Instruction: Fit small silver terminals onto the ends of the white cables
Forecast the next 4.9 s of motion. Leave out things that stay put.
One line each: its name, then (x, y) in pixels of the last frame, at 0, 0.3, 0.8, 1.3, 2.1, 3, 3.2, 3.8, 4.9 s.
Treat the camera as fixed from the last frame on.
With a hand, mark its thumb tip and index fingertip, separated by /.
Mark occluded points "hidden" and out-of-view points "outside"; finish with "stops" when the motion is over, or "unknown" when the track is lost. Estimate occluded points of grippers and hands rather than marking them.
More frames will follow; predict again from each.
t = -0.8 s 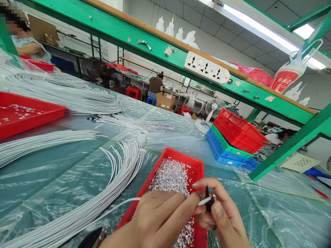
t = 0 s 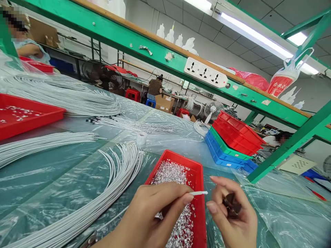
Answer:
small dark thread snips: (232, 205) (233, 217) (231, 217) (223, 206) (221, 196) (229, 216) (229, 217) (226, 210) (231, 188)
white cable: (195, 194) (197, 200) (197, 201) (195, 207) (199, 208) (198, 195) (197, 194) (195, 190) outside
left hand: (188, 195)/(197, 202) (191, 199)/(199, 209) (192, 204)/(195, 200) (191, 206)/(196, 205) (183, 210)/(201, 204) (197, 197)/(203, 210) (197, 194)/(203, 202) (189, 190)/(197, 188) outside
right hand: (206, 197)/(210, 182) (211, 201)/(208, 197) (212, 205)/(207, 207) (201, 203)/(200, 210) (203, 199)/(204, 209) (210, 197)/(208, 200) (210, 197)/(207, 201) (205, 195)/(202, 202) (214, 186)/(212, 182)

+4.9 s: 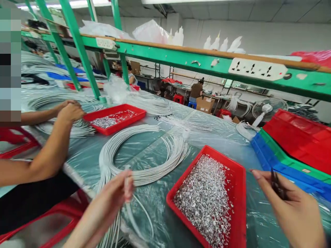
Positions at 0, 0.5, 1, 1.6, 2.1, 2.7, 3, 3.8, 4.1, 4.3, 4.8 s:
small dark thread snips: (277, 187) (268, 188) (268, 188) (268, 189) (271, 190) (263, 187) (263, 187) (255, 183) (250, 184) (249, 184) (249, 180)
white cable: hidden hidden hidden (221, 149) (243, 177) (240, 173) (241, 175) (244, 177) stops
right hand: (254, 178)/(254, 178) (247, 180)/(248, 184) unknown

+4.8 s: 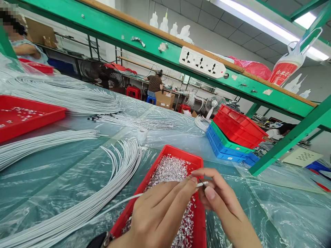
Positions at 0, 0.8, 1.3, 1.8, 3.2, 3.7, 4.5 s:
small dark thread snips: (204, 187) (203, 194) (229, 201) (244, 224) (221, 207) (219, 205) (234, 207)
white cable: (199, 185) (199, 190) (203, 197) (208, 203) (196, 210) (198, 215) (199, 191)
left hand: (183, 196)/(193, 186) (182, 223)/(197, 192) unknown
right hand: (206, 184)/(192, 177) (206, 191)/(193, 177) (211, 196)/(208, 179) (214, 202)/(209, 206) (204, 213)/(202, 218) (198, 210)/(206, 221) (207, 193)/(207, 188)

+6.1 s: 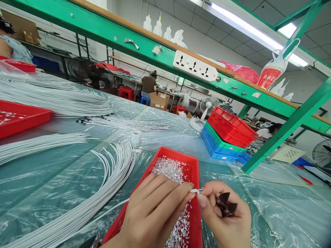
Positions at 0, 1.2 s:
small dark thread snips: (226, 205) (228, 190)
white cable: (194, 191) (182, 177)
left hand: (186, 193)/(194, 190) (176, 176)/(182, 193)
right hand: (197, 193)/(199, 197) (209, 176)/(203, 177)

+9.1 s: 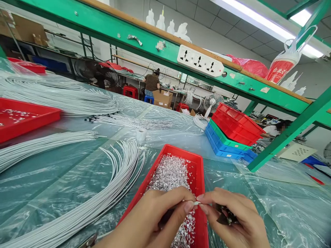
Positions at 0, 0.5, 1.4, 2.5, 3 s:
small dark thread snips: (227, 215) (222, 203) (214, 186) (217, 199) (225, 204)
white cable: (196, 203) (195, 200) (196, 197) (196, 201) (192, 192)
left hand: (195, 205)/(193, 224) (186, 198)/(194, 202) (186, 214)/(197, 198) (185, 203)/(196, 200) (194, 194)/(193, 198)
right hand: (204, 203)/(200, 206) (202, 201)/(203, 210) (195, 195)/(206, 200) (195, 196)/(203, 208) (200, 192)/(203, 190)

